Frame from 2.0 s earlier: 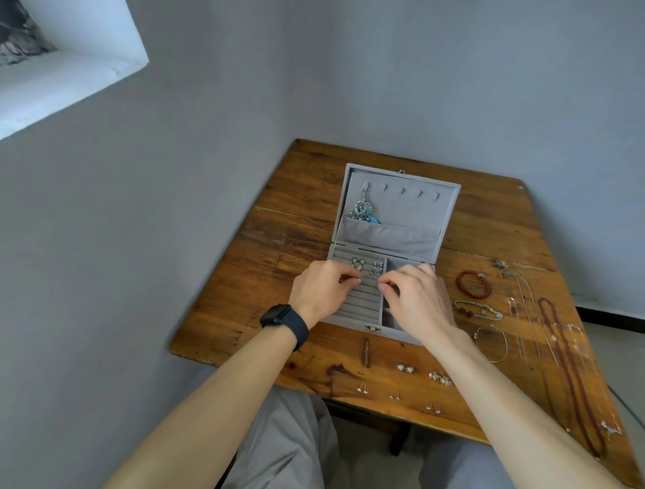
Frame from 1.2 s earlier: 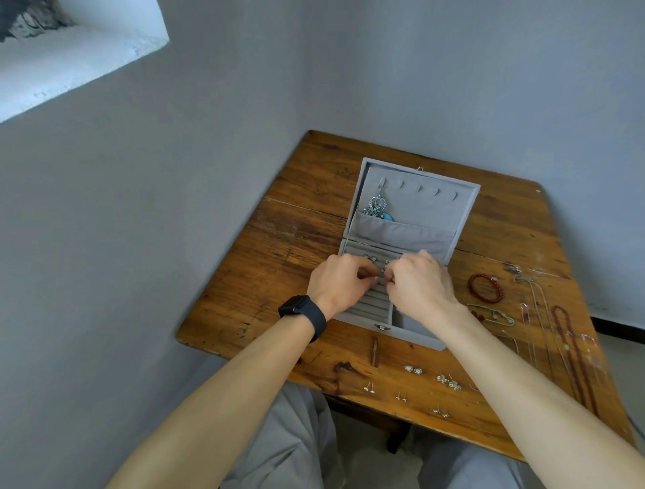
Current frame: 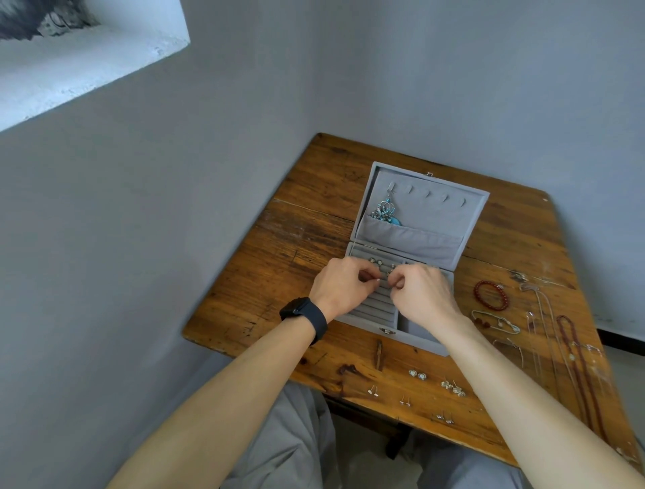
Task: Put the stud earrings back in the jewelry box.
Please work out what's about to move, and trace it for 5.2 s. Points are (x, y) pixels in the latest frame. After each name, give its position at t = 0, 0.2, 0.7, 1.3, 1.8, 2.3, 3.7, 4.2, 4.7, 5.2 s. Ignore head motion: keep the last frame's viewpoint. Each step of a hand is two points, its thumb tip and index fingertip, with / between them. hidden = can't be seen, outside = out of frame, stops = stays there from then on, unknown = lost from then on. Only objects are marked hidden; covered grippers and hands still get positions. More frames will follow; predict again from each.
round silver stud earring: (421, 376) (421, 376) (421, 376) (421, 376) (421, 376) hidden (403, 316) hidden hidden hidden
left hand: (377, 278)/(379, 271) (378, 279)/(382, 272) (390, 282)/(392, 277) (390, 283)/(394, 276) (401, 343)/(406, 330) (418, 368)/(417, 361) (369, 272)/(370, 273) (364, 276)/(371, 270) stops
right hand: (396, 285)/(388, 277) (400, 291)/(403, 278) (429, 335)/(436, 322) (444, 353)/(444, 329) (438, 385)/(440, 369) (424, 383)/(424, 374) (405, 321)/(401, 315) (378, 284)/(377, 281) (374, 279)/(373, 276) (377, 286)/(379, 280)

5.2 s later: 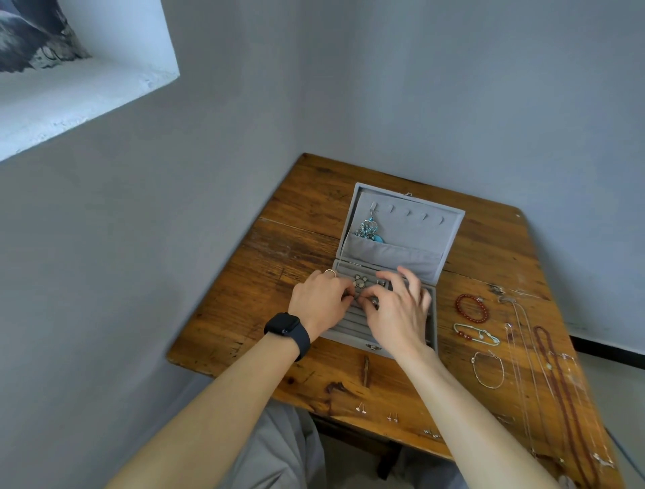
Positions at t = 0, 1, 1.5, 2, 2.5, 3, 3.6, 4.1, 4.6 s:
ornate cluster stud earring: (435, 401) (435, 401) hidden hidden hidden (338, 297) hidden hidden hidden
ornate cluster stud earring: (442, 405) (442, 405) (445, 406) (429, 378) (391, 333) (389, 332) (389, 330) (350, 296) (337, 290)
left hand: (352, 290)/(354, 285) (422, 401)/(427, 382) (441, 393)/(440, 386) (361, 326)/(370, 319) (339, 289)/(340, 287) (342, 287)/(341, 288) (341, 281)/(342, 282) (338, 287)/(341, 283) (334, 289)/(340, 279)
right hand: (362, 302)/(364, 297) (463, 437)/(467, 421) (449, 421)/(462, 408) (432, 387)/(433, 378) (392, 343)/(391, 331) (391, 339)/(390, 329) (392, 338)/(392, 327) (351, 296)/(348, 289) (338, 290)/(336, 286)

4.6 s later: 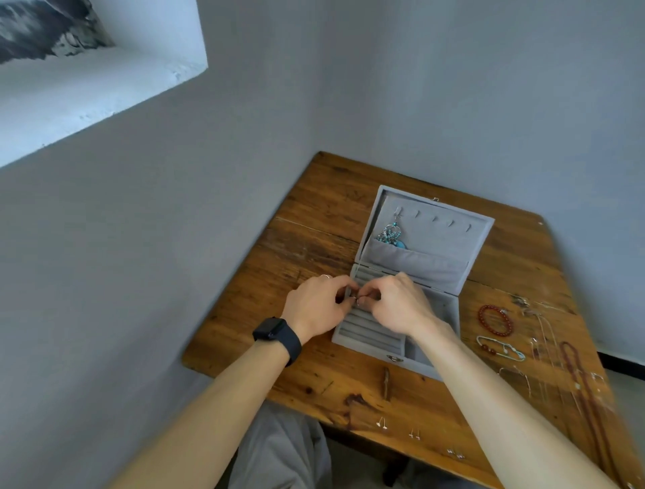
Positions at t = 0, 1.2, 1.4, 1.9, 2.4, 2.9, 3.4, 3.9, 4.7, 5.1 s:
left hand: (354, 295)/(359, 285) (353, 341)/(362, 320) (368, 395)/(378, 380) (380, 421)/(380, 411) (352, 351)/(352, 347) (352, 310)/(350, 311) (352, 308)/(352, 310) (350, 308)/(343, 292) (339, 320)/(341, 297) (337, 322)/(338, 300)
right hand: (358, 297)/(355, 292) (413, 365)/(410, 350) (405, 416)/(406, 404) (388, 435)/(391, 421) (405, 408)/(404, 407) (417, 370)/(417, 367) (414, 373)/(416, 370) (413, 370)/(414, 368) (358, 309)/(356, 306) (352, 305)/(358, 296)

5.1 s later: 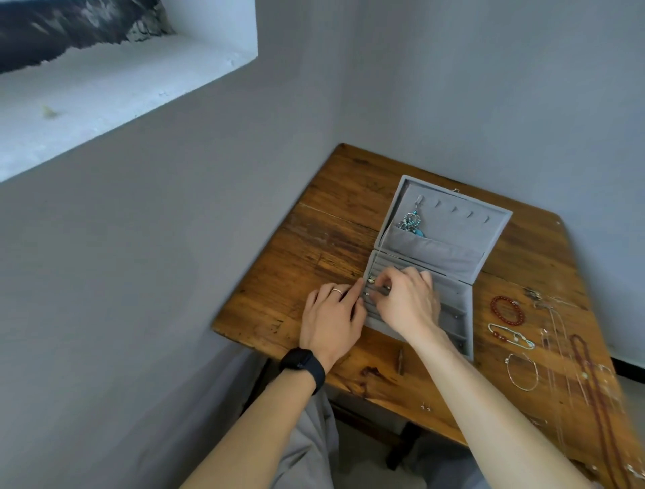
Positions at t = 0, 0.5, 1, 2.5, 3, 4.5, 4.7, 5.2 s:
left hand: (357, 301)/(358, 281) (359, 299)/(359, 280) (409, 396)/(412, 380) (388, 297)/(385, 298) (394, 298)/(390, 294) (369, 298)/(379, 278) (368, 299)/(376, 276) (385, 346)/(390, 309)
right hand: (371, 287)/(378, 279) (419, 334)/(415, 326) (443, 422)/(447, 410) (434, 350)/(432, 348) (431, 348)/(429, 343) (392, 295)/(393, 293) (398, 300)/(395, 291) (473, 405)/(468, 389)

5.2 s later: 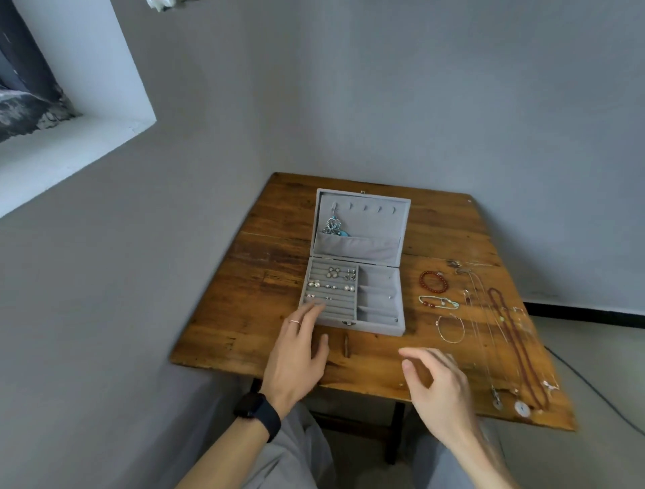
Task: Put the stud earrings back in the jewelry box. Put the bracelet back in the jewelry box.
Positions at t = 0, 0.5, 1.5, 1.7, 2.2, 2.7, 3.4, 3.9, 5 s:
left hand: (325, 336)/(322, 303) (401, 387)/(398, 368) (349, 320)/(356, 316) (337, 298)/(342, 293) (347, 294)/(352, 296) (344, 301)/(343, 301) (340, 310)/(341, 298) stops
right hand: (406, 366)/(400, 354) (417, 400)/(420, 386) (410, 347)/(409, 337) (397, 321)/(394, 315) (383, 321)/(380, 318) (377, 310)/(373, 306) (351, 297)/(351, 296) (350, 300)/(354, 288) (357, 297)/(353, 290)

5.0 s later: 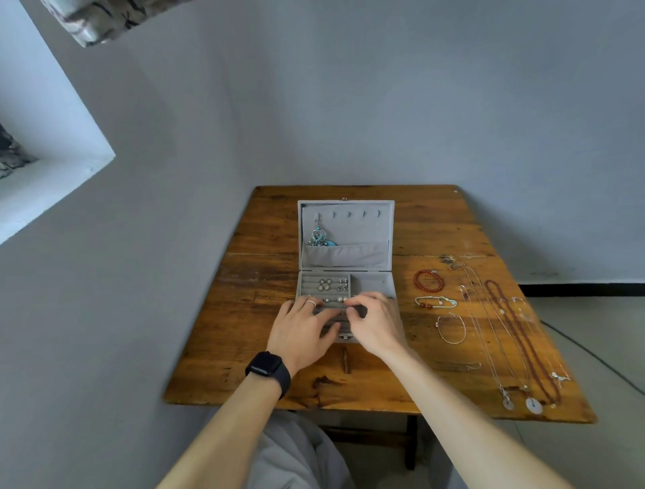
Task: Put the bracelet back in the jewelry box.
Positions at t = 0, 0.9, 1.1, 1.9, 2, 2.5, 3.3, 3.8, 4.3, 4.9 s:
red bead bracelet: (428, 280) (428, 280) (428, 280) (426, 273) (416, 272) (365, 274) (369, 288) stops
pale cord bracelet with red beads: (434, 302) (434, 302) (434, 302) (437, 292) (439, 290) (427, 309) (436, 305) (372, 270) (369, 285) (370, 288)
left hand: (336, 322)/(335, 311) (402, 306)/(408, 292) (417, 286)/(421, 277) (418, 263)/(415, 263) (405, 257)/(405, 258) (358, 263)/(356, 262) (350, 281)/(348, 275) (353, 310)/(343, 285) stops
right hand: (350, 307)/(345, 300) (455, 339)/(454, 325) (455, 315)/(455, 304) (442, 294)/(440, 288) (446, 288)/(445, 281) (436, 305)/(435, 298) (441, 300)/(438, 293) (383, 267)/(381, 263) (382, 287)/(386, 287) (393, 298)/(386, 286)

